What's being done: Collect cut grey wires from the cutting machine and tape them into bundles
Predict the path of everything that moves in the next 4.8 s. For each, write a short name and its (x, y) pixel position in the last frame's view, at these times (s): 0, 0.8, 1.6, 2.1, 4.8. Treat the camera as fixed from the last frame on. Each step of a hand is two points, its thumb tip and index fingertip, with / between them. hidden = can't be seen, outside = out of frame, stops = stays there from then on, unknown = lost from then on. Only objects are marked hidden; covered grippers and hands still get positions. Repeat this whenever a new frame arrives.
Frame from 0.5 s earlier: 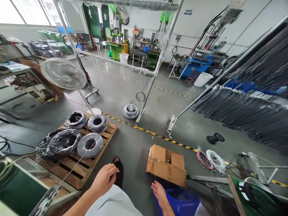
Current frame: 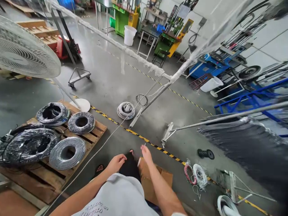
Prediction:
long grey feed wire with tangled loops: (142, 100) (143, 100) (139, 99) (140, 101) (132, 104)
left hand: (125, 159)/(127, 160) (142, 93)/(141, 95) (136, 95)/(136, 97) (134, 95)/(135, 97) (125, 99)/(127, 102)
right hand: (142, 147)/(141, 144) (143, 93)/(142, 96) (139, 101)/(138, 99) (139, 103)/(139, 99) (135, 100)/(134, 100)

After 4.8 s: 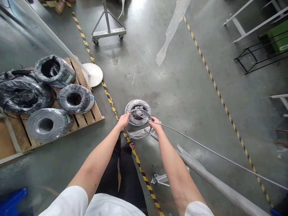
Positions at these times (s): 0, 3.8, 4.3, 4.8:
long grey feed wire with tangled loops: (139, 123) (157, 123) (141, 136) outside
left hand: (129, 112)/(132, 117) (136, 109)/(139, 113) unknown
right hand: (149, 121)/(148, 119) (221, 150)/(218, 140) (149, 146)/(147, 139) unknown

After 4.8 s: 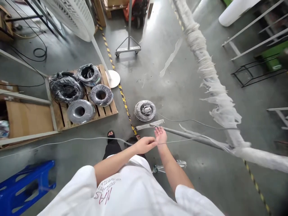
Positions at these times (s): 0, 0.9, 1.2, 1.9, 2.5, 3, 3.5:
long grey feed wire with tangled loops: (169, 142) (116, 138) (120, 143) (130, 142) (162, 113) (155, 111) (142, 107)
left hand: (156, 142)/(156, 140) (100, 140)/(106, 134) (106, 149)/(108, 152) unknown

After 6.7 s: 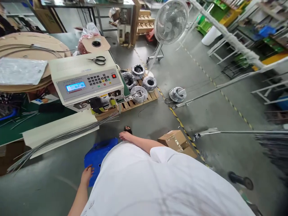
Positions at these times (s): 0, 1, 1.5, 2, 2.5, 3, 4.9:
bundle of cut grey wires: (61, 137) (61, 137) (83, 126) (79, 128) (64, 134) (52, 142) (75, 134)
right hand: (119, 134)/(119, 134) (121, 127)/(120, 129) (113, 113)/(110, 115) (109, 112)/(111, 115) (109, 114)/(109, 114) (109, 116)/(110, 118) (113, 117)/(114, 115)

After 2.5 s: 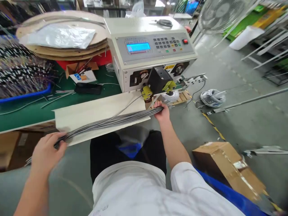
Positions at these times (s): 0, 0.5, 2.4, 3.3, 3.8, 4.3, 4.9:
bundle of cut grey wires: (108, 123) (106, 132) (154, 119) (116, 121) (116, 123) (131, 123) (145, 125)
single cut grey wire: hidden hidden hidden (104, 102) (107, 102) (94, 120) (126, 131)
left hand: (63, 142)/(66, 136) (128, 114)/(125, 108) unknown
right hand: (161, 105)/(162, 104) (163, 107)/(166, 109) (167, 108)/(169, 107) (165, 109)/(167, 107) (165, 110)/(167, 106) (167, 109)/(168, 105) (169, 109)/(167, 106)

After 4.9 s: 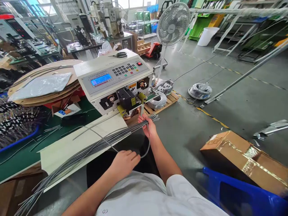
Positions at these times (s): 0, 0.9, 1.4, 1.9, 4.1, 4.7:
bundle of cut grey wires: (92, 149) (102, 146) (101, 145) (101, 144) (87, 152) (91, 152)
single cut grey wire: (115, 149) (102, 146) (115, 144) (114, 144) hidden hidden
single cut grey wire: hidden hidden hidden hidden (103, 185) (108, 136)
left hand: (136, 160)/(138, 158) (129, 141)/(128, 141) (114, 84)/(118, 83) (128, 77)/(131, 73) (106, 189)/(109, 188) (125, 132)/(124, 131)
right hand: (146, 118)/(143, 115) (152, 117)/(148, 119) (148, 117)/(148, 122) (146, 118)/(146, 119) (146, 118)/(146, 118) (147, 119)/(146, 117)

